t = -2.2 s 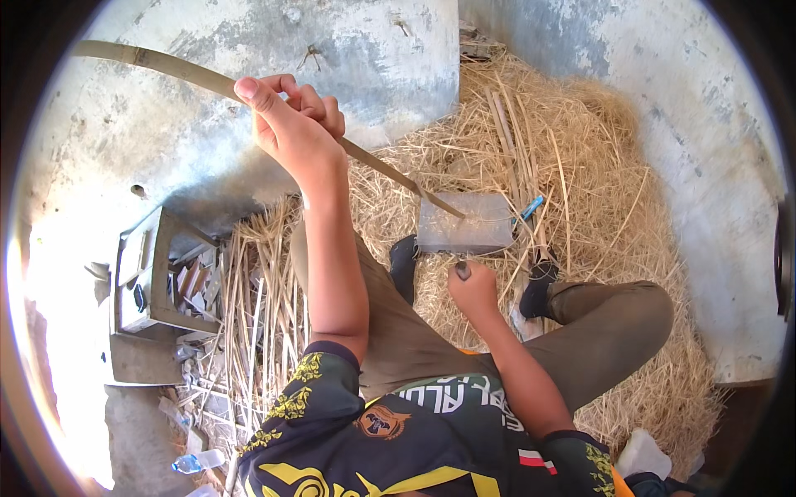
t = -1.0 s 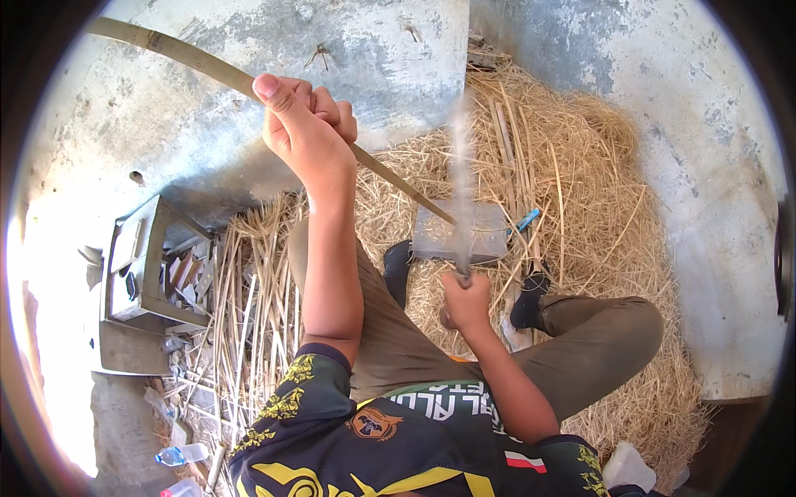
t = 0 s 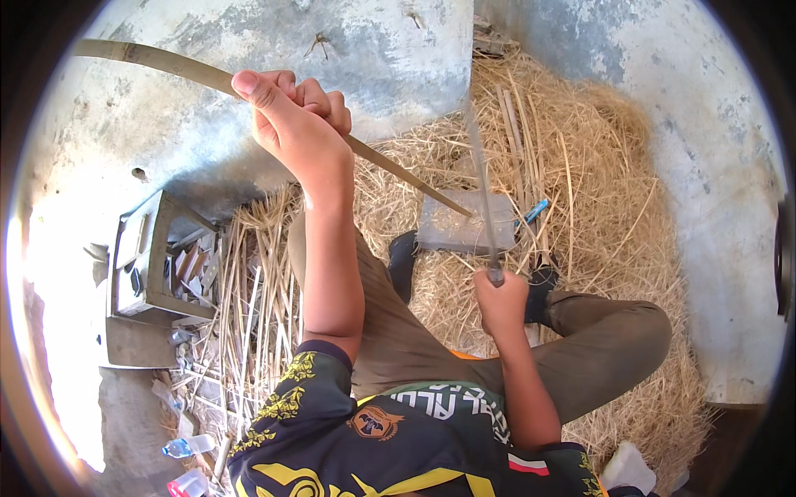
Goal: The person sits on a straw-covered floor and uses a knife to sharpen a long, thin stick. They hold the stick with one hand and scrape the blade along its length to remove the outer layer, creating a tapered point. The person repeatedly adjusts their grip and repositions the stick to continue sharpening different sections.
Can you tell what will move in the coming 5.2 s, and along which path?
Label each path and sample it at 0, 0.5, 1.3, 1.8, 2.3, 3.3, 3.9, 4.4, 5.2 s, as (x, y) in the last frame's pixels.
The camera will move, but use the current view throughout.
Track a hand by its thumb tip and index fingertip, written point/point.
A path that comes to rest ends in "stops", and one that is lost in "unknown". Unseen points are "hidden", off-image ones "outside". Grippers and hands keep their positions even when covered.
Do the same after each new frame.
long thin bamboo stick: (361, 149) (361, 147) (356, 148) (358, 145) (352, 141) (349, 149) (344, 154) (349, 153) (326, 150)
long steel machete knife: (485, 205) (501, 196) (445, 196) (456, 217) (473, 243) (521, 188) (484, 182) (486, 186) (459, 193)
left hand: (227, 83)/(291, 101) (230, 80)/(301, 89) (231, 81)/(297, 90) (228, 76)/(296, 87) (219, 79)/(288, 89) (192, 102)/(278, 114) (190, 103)/(285, 115) (202, 95)/(291, 113) (188, 102)/(262, 115)
right hand: (481, 273)/(484, 291) (474, 272)/(476, 291) (458, 272)/(462, 284) (460, 272)/(463, 280) (457, 281)/(463, 294) (468, 272)/(470, 296) (463, 275)/(466, 294) (458, 278)/(463, 301) (460, 271)/(467, 291)

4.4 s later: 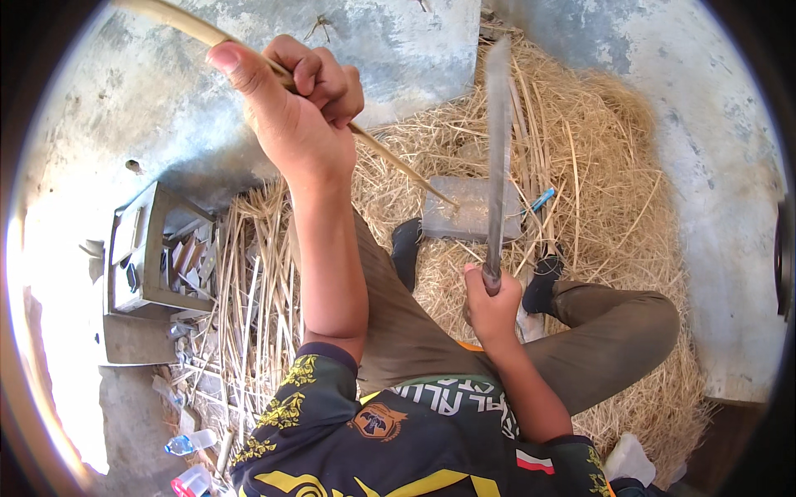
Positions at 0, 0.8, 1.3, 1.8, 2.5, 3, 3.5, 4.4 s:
long thin bamboo stick: (364, 137) (337, 133) (335, 136) (339, 133) (338, 136) (337, 139) (330, 141) (355, 135)
long steel machete knife: (498, 174) (470, 181) (479, 184) (495, 163) (444, 208) (453, 206) (459, 197) (441, 195)
left hand: (196, 72)/(297, 93) (180, 82)/(263, 97) (180, 83)/(260, 101) (183, 79)/(266, 94) (177, 87)/(262, 100) (177, 86)/(258, 100) (181, 82)/(256, 96) (199, 73)/(279, 91)
right hand: (469, 269)/(474, 293) (471, 262)/(478, 282) (468, 265)/(474, 289) (469, 255)/(476, 277) (456, 276)/(466, 292) (466, 275)/(472, 289) (466, 273)/(471, 291) (465, 265)/(471, 278)

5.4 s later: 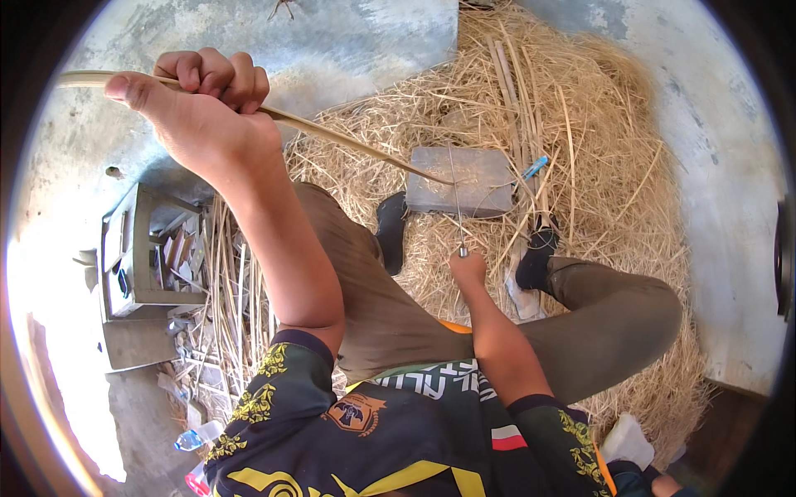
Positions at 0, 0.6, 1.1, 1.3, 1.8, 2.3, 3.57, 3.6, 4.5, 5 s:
long thin bamboo stick: (289, 119) (311, 100) (289, 114) (289, 124) (285, 126) (280, 126) (317, 104) (319, 101) (324, 86) (328, 78)
long steel machete knife: (458, 214) (456, 210) (456, 208) (444, 193) (459, 216) (458, 197) (478, 184) (473, 190) (479, 183) (471, 178)
left hand: (104, 100)/(193, 84) (116, 79)/(215, 56) (128, 72)/(219, 63) (126, 78)/(212, 71) (129, 74)/(219, 68) (125, 82)/(210, 77) (207, 33)/(252, 38) (210, 32)/(255, 37) (212, 6)/(259, 27) (217, 2)/(271, 19)
right hand: (457, 253)/(460, 263) (454, 259)/(461, 264) (453, 251)/(455, 248) (446, 237)/(449, 236) (454, 258)/(455, 265) (452, 239)/(457, 246) (462, 239)/(464, 248) (461, 240)/(463, 249) (462, 231)/(463, 243) (456, 230)/(460, 240)

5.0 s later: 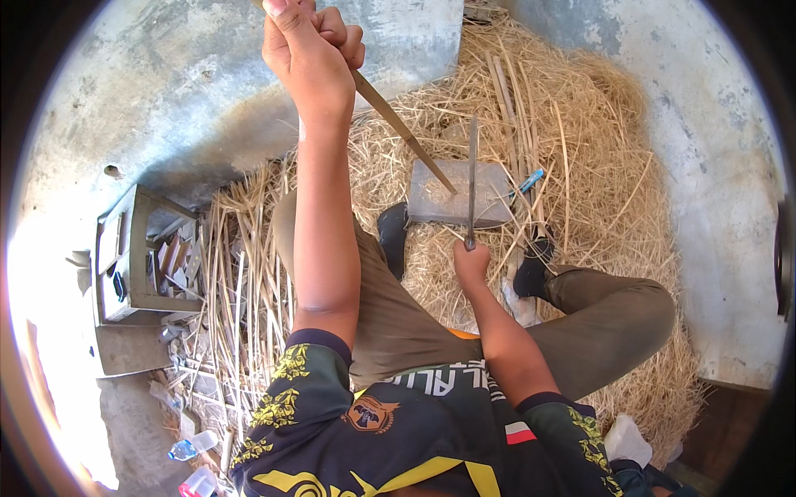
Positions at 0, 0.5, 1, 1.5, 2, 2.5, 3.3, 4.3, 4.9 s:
long thin bamboo stick: (364, 88) (362, 86) (371, 88) (362, 87) (383, 107) (396, 139) (370, 148) (364, 143) (373, 131)
long steel machete knife: (471, 193) (469, 192) (461, 202) (467, 219) (515, 112) (499, 185) (462, 205) (475, 199) (525, 176)
left hand: outside/(313, 23) (263, 0)/(306, 24) outside/(316, 22) (259, 1)/(311, 24) (279, 5)/(332, 32) (288, 19)/(341, 54) (264, 40)/(317, 65) (250, 39)/(308, 63) (253, 31)/(309, 56)
right hand: (456, 243)/(459, 252) (458, 239)/(461, 249) (458, 250)/(462, 256) (459, 261)/(462, 268) (469, 195)/(473, 222) (479, 283)/(486, 306) (461, 280)/(472, 294) (470, 271)/(479, 290) (479, 261)/(483, 281)

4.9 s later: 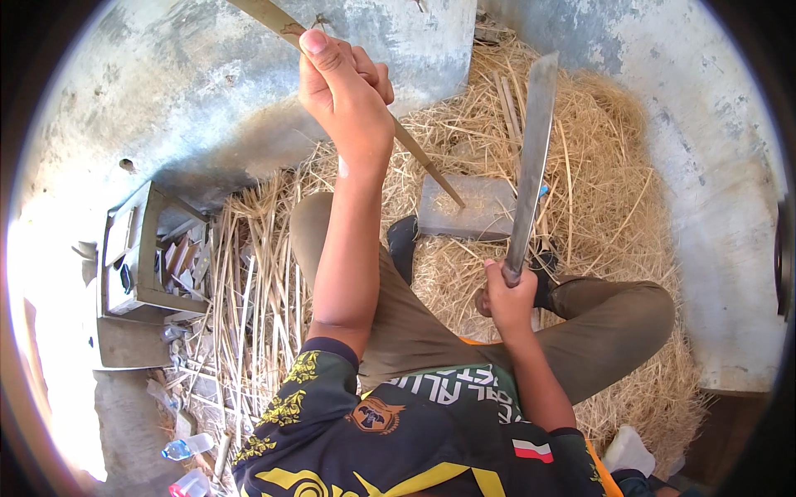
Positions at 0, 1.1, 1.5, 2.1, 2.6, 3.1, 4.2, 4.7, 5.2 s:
long thin bamboo stick: (402, 134) (394, 128) (394, 127) (399, 128) (406, 130) (399, 127) (402, 122) (390, 124) (389, 124)
long steel machete knife: (530, 186) (476, 223) (473, 222) (512, 199) (463, 224) (473, 224) (449, 174) (458, 197) (464, 219)
left hand: (306, 37)/(349, 65) (301, 37)/(340, 69) (306, 39)/(345, 71) (308, 34)/(350, 68) (309, 37)/(352, 70) (300, 42)/(341, 74) (289, 42)/(339, 73) (269, 48)/(324, 76) (264, 48)/(321, 75)
right hand: (487, 266)/(491, 286) (478, 289)/(484, 304) (473, 291)/(480, 305) (482, 282)/(487, 298) (462, 299)/(473, 312) (478, 293)/(485, 309) (454, 238)/(459, 252) (453, 249)/(454, 263) (459, 255)/(460, 263)

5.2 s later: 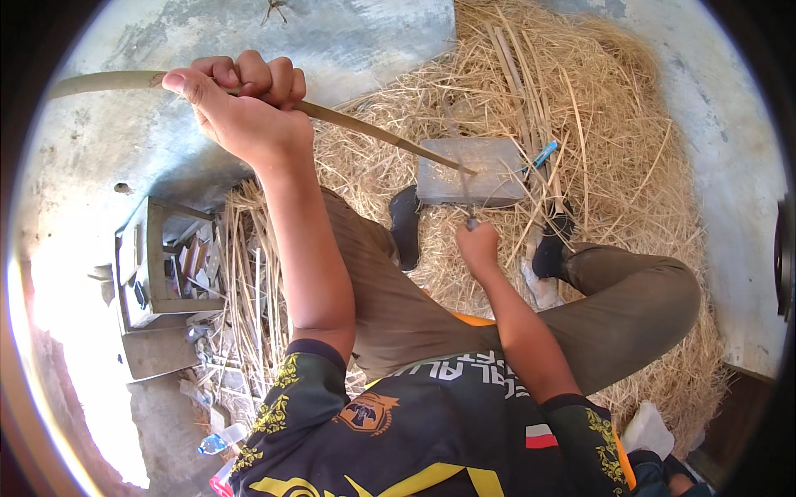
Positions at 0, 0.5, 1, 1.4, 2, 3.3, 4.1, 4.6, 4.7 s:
long thin bamboo stick: (321, 113) (324, 111) (336, 114) (320, 119) (308, 113) (308, 123) (304, 107) (297, 95) (301, 96)
long steel machete knife: (464, 186) (417, 138) (439, 151) (449, 162) (449, 166) (402, 144) (432, 143) (473, 192) (474, 193)
left hand: (157, 88)/(232, 83) (154, 86)/(234, 81) (161, 86)/(242, 82) (156, 97)/(229, 92) (160, 92)/(225, 89) (147, 111)/(211, 104) (155, 83)/(216, 82) (184, 67)/(209, 72) (188, 64)/(210, 73)
right hand: (461, 226)/(464, 234) (435, 207)/(441, 221) (441, 220)/(447, 238) (447, 220)/(453, 234) (455, 225)/(462, 234) (425, 207)/(433, 222) (446, 207)/(453, 212) (466, 239)/(470, 250) (469, 242)/(472, 253)

